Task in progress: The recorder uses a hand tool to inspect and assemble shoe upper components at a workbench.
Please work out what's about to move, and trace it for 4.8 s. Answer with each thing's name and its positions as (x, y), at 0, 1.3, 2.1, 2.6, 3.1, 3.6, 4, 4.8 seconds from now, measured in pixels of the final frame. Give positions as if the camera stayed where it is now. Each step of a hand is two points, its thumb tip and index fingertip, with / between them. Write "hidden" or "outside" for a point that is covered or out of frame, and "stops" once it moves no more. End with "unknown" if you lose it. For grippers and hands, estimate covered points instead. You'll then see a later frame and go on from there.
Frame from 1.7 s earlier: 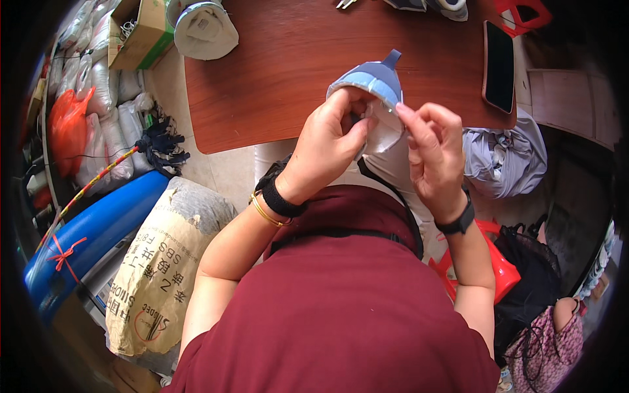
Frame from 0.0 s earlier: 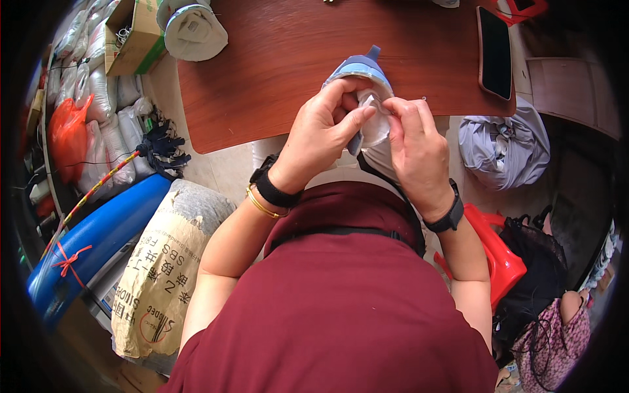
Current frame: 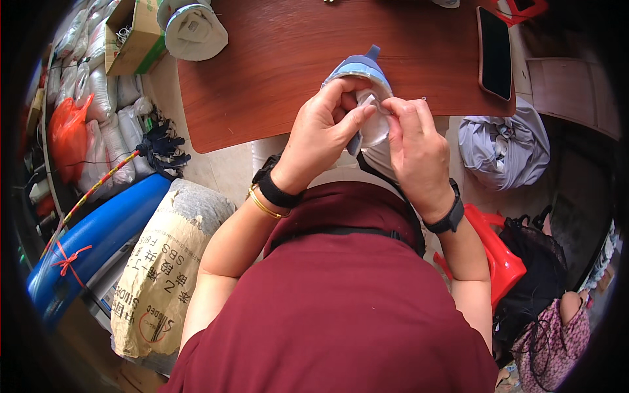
blue and white shoe upper: (362, 93) (351, 88) (366, 96) (374, 97) (369, 97) (367, 96) (360, 94) (319, 99)
red-handled screwdriver: hidden hidden (433, 168) (421, 152) (410, 137) (400, 125) (405, 152) (367, 93)
left hand: (372, 111)/(370, 93) (350, 93)/(356, 81) (363, 104)/(363, 89) (374, 103)/(374, 92) (369, 104)/(367, 89) (366, 101)/(370, 88) (353, 93)/(365, 86) (337, 137)/(332, 91)
right hand: (391, 119)/(388, 103) (379, 116)/(375, 95) (421, 152)/(417, 139) (400, 140)/(403, 129) (396, 124)/(396, 108) (393, 124)/(398, 110) (404, 150)/(408, 126) (348, 99)/(351, 86)

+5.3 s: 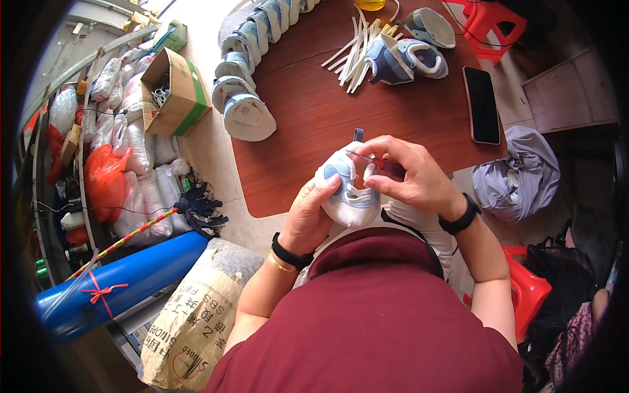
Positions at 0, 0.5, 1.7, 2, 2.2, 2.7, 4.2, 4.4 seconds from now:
blue and white shoe upper: (348, 187) (360, 153) (364, 154) (361, 153) (361, 154) (358, 157) (371, 176) (366, 183)
red-handled screwdriver: (381, 163) (401, 154) (386, 163) (380, 167) (379, 173) (380, 169) (397, 149) (396, 156)
left hand: (332, 178)/(349, 162) (321, 158)/(343, 144) (346, 168)/(351, 165) (350, 159)/(354, 151) (348, 156)/(354, 152) (354, 154)/(354, 156) (367, 155)/(374, 157) (369, 164)/(371, 165)
right hand: (369, 182)/(363, 157) (376, 166)/(383, 154) (379, 169)/(373, 174) (369, 176)/(366, 172) (368, 182)/(365, 180) (369, 175)/(367, 176) (383, 164)/(386, 139) (376, 177)/(374, 158)

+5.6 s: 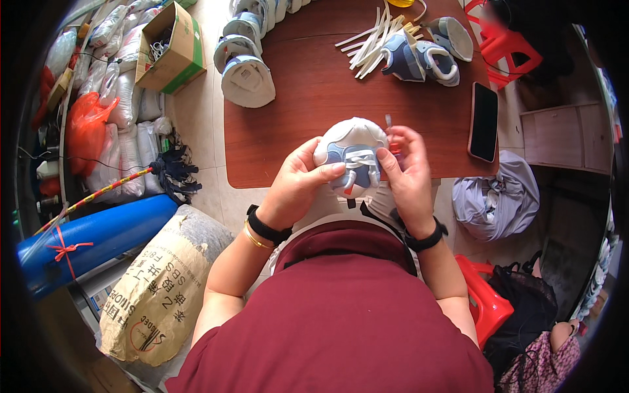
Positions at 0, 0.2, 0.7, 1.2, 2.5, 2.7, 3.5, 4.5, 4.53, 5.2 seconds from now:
blue and white shoe upper: (352, 153) (349, 153) (351, 162) (323, 166) (252, 100) (246, 87) (242, 101) stops
blue and white shoe upper: (403, 58) (403, 58) (403, 58) (403, 58) (403, 58) (403, 58) (397, 61) (386, 139) (379, 138) (355, 167)
red-handled screwdriver: (394, 145) (407, 166) (412, 146) hidden (376, 189) (369, 193) (415, 76) hidden hidden (384, 164)
left hand: (342, 163)/(346, 140) (342, 161)/(344, 138) (331, 166)/(343, 138) (295, 196)/(301, 183) (258, 121)/(256, 116) (253, 108)/(251, 102) (340, 163)/(345, 157) (345, 161)/(344, 128) (346, 159)/(350, 131) (342, 178)/(338, 171)
right hand: (379, 148)/(390, 129) (380, 163)/(388, 155) (393, 150)/(393, 143) (350, 184)/(352, 179) (362, 186)/(361, 181) (353, 189)/(353, 184) (401, 78)/(411, 63) (428, 139)/(402, 132) (425, 140)/(399, 132) (362, 177)/(375, 136)

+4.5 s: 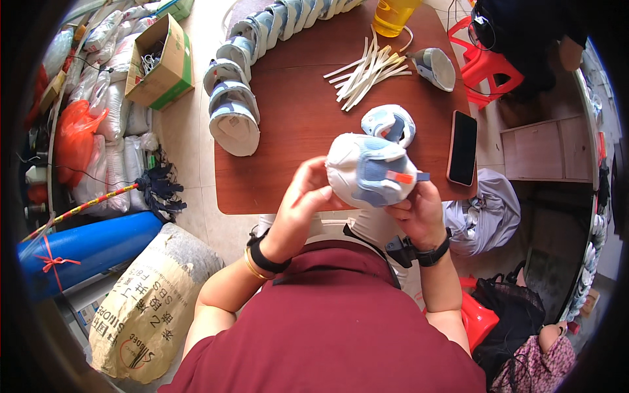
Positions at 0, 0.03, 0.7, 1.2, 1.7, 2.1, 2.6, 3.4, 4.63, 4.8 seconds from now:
blue and white shoe upper: (371, 171) (365, 170) (342, 197) (313, 183) (310, 189) (308, 188) (327, 194) stops
red-handled screwdriver: hidden hidden (368, 193) (389, 154) (379, 168) (370, 180) (358, 196) (351, 199) hidden hidden
white elastic lace strip: hidden hidden hidden hidden (353, 105) (361, 114) (335, 208) (335, 212) (333, 199) (333, 199)
left hand: (333, 191)/(333, 159) (334, 189)/(337, 162) (330, 206)/(326, 199) (306, 191)/(313, 183) (305, 201)/(312, 191) (304, 197)/(311, 188) (328, 208)/(333, 191) (326, 211)/(331, 193) (322, 201)/(326, 187) (324, 200)/(326, 184)
right hand: (411, 168)/(386, 162) (407, 169)/(383, 162) (347, 204)/(361, 167) (378, 152)/(381, 129) (360, 108)/(357, 105) (364, 125)/(362, 118) (344, 207)/(348, 204) (340, 211)/(347, 207) (360, 214)/(347, 200) (362, 215)/(348, 199)

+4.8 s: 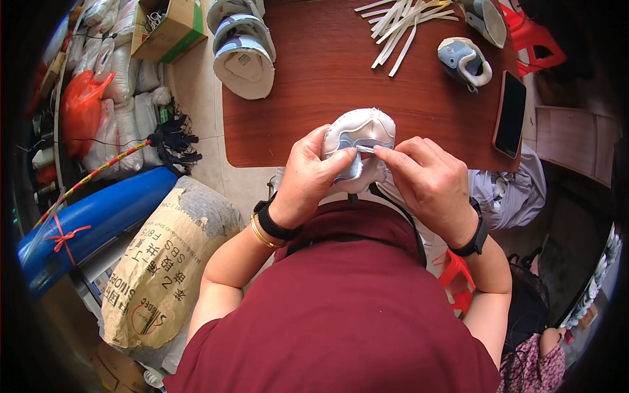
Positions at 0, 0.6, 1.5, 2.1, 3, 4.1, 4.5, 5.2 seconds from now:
blue and white shoe upper: (358, 147) (362, 146) (373, 141) (379, 138) (363, 137) (374, 132) (369, 133) (369, 135)
white elastic lace strip: (365, 148) (367, 148) (377, 143) (372, 139) (366, 134) (376, 138) stops
left hand: (354, 149)/(356, 130) (356, 148)/(362, 132) (366, 138)/(371, 128) (363, 126)/(365, 124) (353, 120)/(356, 116) (366, 127)/(370, 122) (366, 134)/(368, 123) (365, 136)/(367, 124)
right hand: (398, 171)/(383, 151) (396, 177)/(383, 150) (407, 170)/(394, 147) (388, 147)/(384, 139) (380, 142)/(381, 132) (391, 145)/(399, 144) stops

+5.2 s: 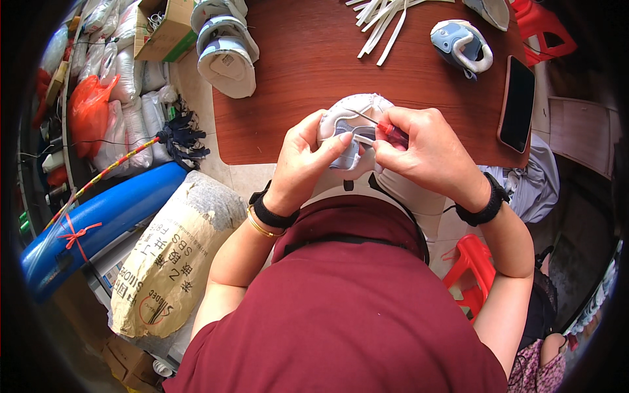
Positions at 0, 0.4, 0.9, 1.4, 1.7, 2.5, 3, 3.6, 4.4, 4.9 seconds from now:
red-handled screwdriver: (385, 129) (385, 126) (374, 140) (375, 142) (375, 142) (373, 142) (369, 139) hidden hidden hidden
left hand: (349, 135)/(353, 122) (353, 137)/(353, 121) (348, 127)/(347, 113) (347, 129)/(350, 115) (345, 129)/(348, 115) (346, 130)/(348, 114) (347, 132)/(353, 119) (345, 117)/(351, 114) (335, 112)/(338, 111) (332, 112)/(337, 108)
right hand: (378, 148)/(387, 140) (377, 145)/(387, 136) (381, 152)/(370, 126) (392, 153)/(371, 132) (392, 153)/(371, 133) (386, 153)/(373, 135) (387, 153)/(373, 137) (368, 136)/(364, 128) (361, 137)/(356, 129) (347, 123)/(341, 113)

